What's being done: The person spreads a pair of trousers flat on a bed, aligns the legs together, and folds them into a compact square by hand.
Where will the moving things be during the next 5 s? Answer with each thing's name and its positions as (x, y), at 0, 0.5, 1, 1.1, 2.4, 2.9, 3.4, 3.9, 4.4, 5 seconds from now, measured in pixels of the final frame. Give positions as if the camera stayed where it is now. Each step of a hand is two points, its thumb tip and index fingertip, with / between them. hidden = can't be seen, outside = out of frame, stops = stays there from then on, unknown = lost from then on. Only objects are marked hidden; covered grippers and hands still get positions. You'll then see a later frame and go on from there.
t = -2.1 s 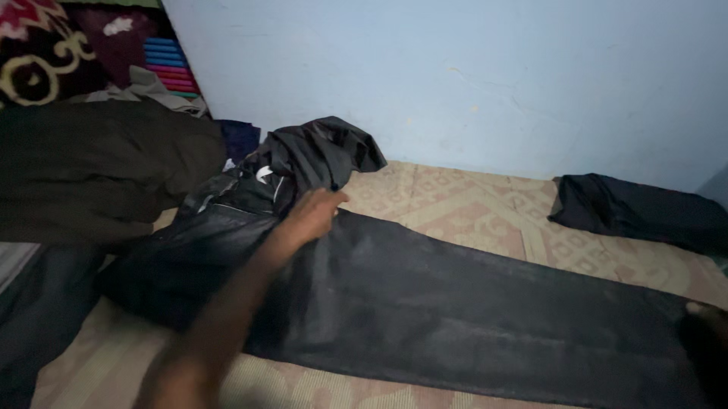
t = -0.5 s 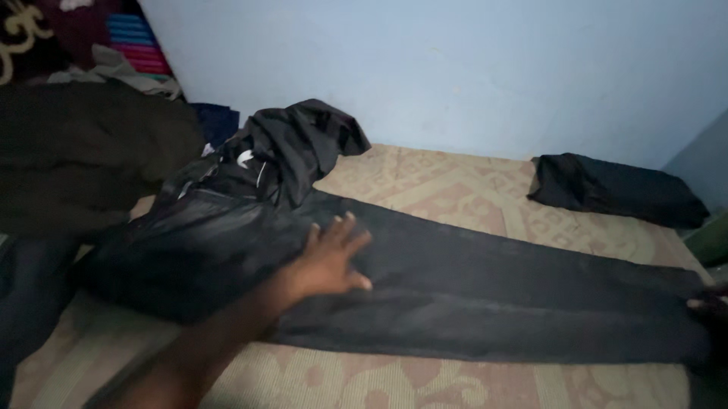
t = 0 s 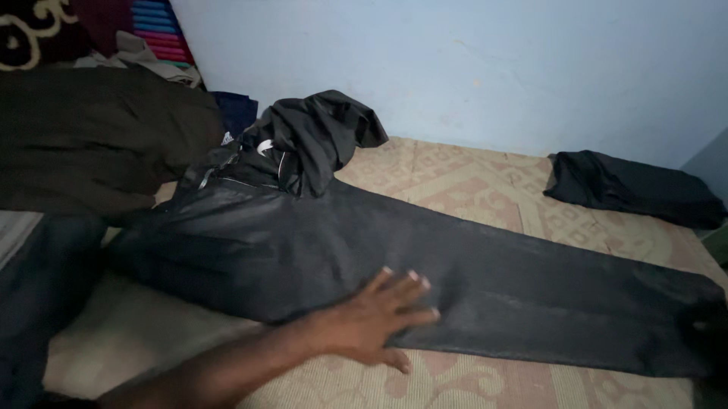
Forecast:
dark gray trousers: (364, 256) (359, 254) (359, 254) (359, 254) (364, 262) (367, 264) (370, 265) (363, 264) (378, 266) (378, 266)
left hand: (407, 364)/(433, 310) (348, 319)/(387, 304) (233, 275)/(248, 250) (235, 278)/(251, 255) (169, 217)/(163, 215) (219, 227)/(196, 229) (181, 198)/(180, 204) (181, 202)/(178, 199) (351, 288)/(355, 249) (372, 277)/(373, 225)

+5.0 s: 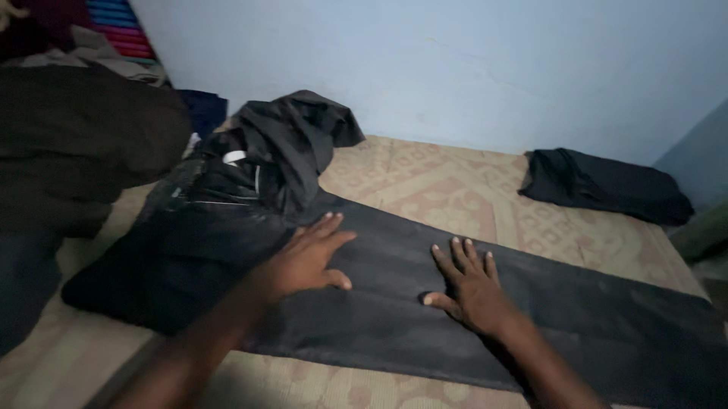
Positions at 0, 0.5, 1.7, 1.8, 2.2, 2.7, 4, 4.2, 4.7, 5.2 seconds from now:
dark gray trousers: (358, 278) (358, 278) (358, 278) (358, 278) (358, 278) (358, 278) (318, 260) (318, 260) (334, 269) (330, 267)
left hand: (343, 289)/(345, 234) (345, 297)/(350, 230) (339, 296)/(341, 230) (338, 296)/(341, 229) (385, 285)/(392, 268) (438, 376)/(470, 350) (354, 186)/(351, 186) (308, 143)/(301, 141) (267, 153)/(261, 143) (177, 176)/(176, 163)
right hand: (425, 300)/(438, 249) (438, 304)/(452, 249) (431, 325)/(432, 259) (407, 327)/(407, 257) (333, 330)/(327, 268) (319, 335)/(319, 271) (313, 338)/(315, 271) (312, 342)/(313, 271) (382, 243)/(390, 198) (406, 228)/(400, 214)

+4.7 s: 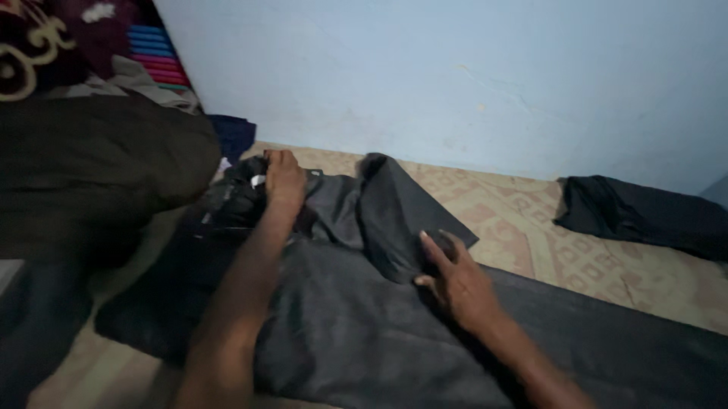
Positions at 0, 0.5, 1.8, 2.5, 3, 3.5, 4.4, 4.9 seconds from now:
dark gray trousers: (358, 295) (353, 301) (358, 305) (356, 309) (360, 307) (355, 310) (357, 307) (346, 310)
left hand: (296, 178)/(291, 168) (209, 200)/(209, 188) (224, 245)/(209, 217) (216, 250)/(209, 214) (209, 245)/(202, 218) (186, 212)/(188, 202) (205, 193)/(190, 177) (201, 186)/(198, 180)
right hand: (419, 277)/(427, 231) (441, 260)/(434, 245) (562, 209)/(566, 201) (596, 203)/(582, 213) (470, 245)/(470, 229) (474, 241)/(471, 236) (471, 250)/(475, 241) (478, 243)/(481, 239)

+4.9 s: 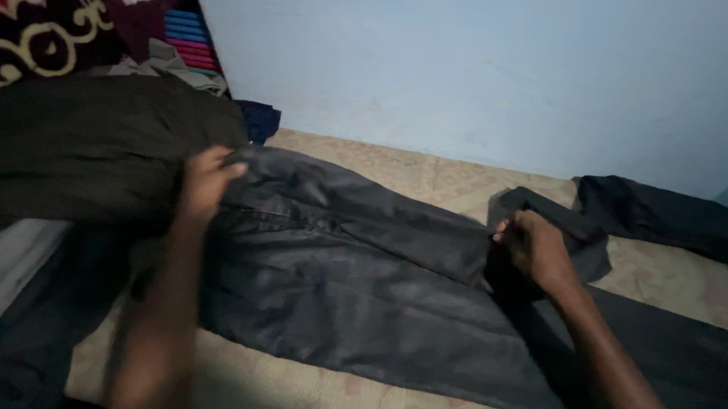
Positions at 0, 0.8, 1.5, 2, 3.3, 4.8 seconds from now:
dark gray trousers: (381, 286) (379, 295) (376, 292) (374, 292) (379, 301) (402, 297)
left hand: (242, 169)/(237, 163) (188, 190)/(189, 187) (219, 234)/(212, 225) (224, 203)/(225, 183) (232, 251)/(207, 234) (309, 224)/(304, 222)
right hand: (502, 236)/(506, 232) (496, 265)/(494, 261) (530, 233)/(528, 240) (521, 241)/(515, 232) (494, 352)/(488, 335) (557, 266)/(578, 254)

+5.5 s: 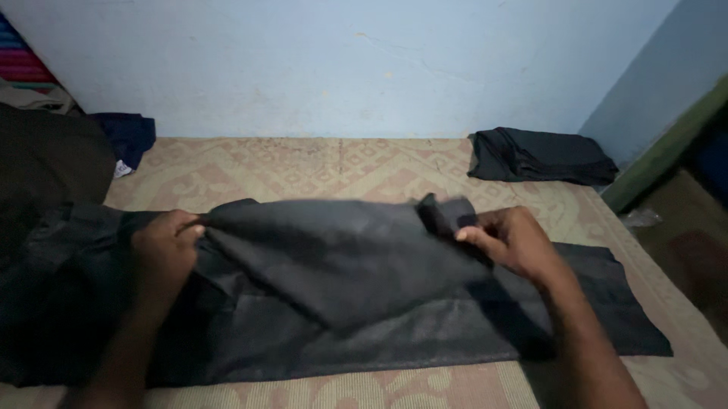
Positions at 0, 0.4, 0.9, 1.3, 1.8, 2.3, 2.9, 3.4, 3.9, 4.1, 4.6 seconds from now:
left hand: (198, 226)/(195, 224) (200, 232)/(193, 230) (192, 232)/(190, 232) (186, 225)/(188, 225) (193, 229)/(194, 229) (184, 232)/(190, 229) (180, 230)/(186, 219) (187, 232)/(187, 218) (210, 226)/(218, 215) (198, 223)/(203, 214) (280, 298)/(283, 287)
right hand: (465, 229)/(479, 236) (436, 246)/(442, 235) (433, 241)/(429, 208) (483, 203)/(482, 183) (466, 202)/(463, 198) (485, 201)/(482, 192) (494, 201)/(492, 186) (503, 194)/(501, 177) (556, 168)/(555, 170) (645, 165)/(625, 166) (591, 272)/(606, 269)

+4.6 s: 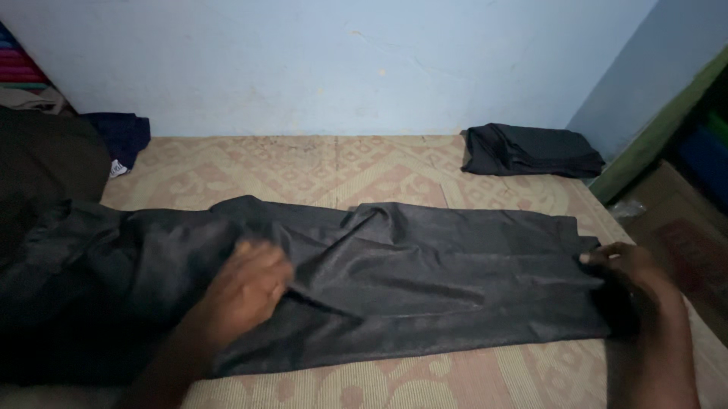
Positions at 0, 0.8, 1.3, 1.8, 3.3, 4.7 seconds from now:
dark gray trousers: (313, 284) (311, 294) (310, 281) (313, 283) (326, 274) (319, 277)
left hand: (283, 293)/(286, 282) (256, 236)/(265, 219) (231, 206)/(229, 198) (243, 226)/(234, 204) (368, 351)/(361, 346) (379, 367)/(404, 327)
right hand: (586, 262)/(600, 258) (592, 251)/(599, 253) (608, 256)/(609, 249) (612, 253)/(631, 259) (607, 247)/(636, 247) (632, 247)/(655, 241)

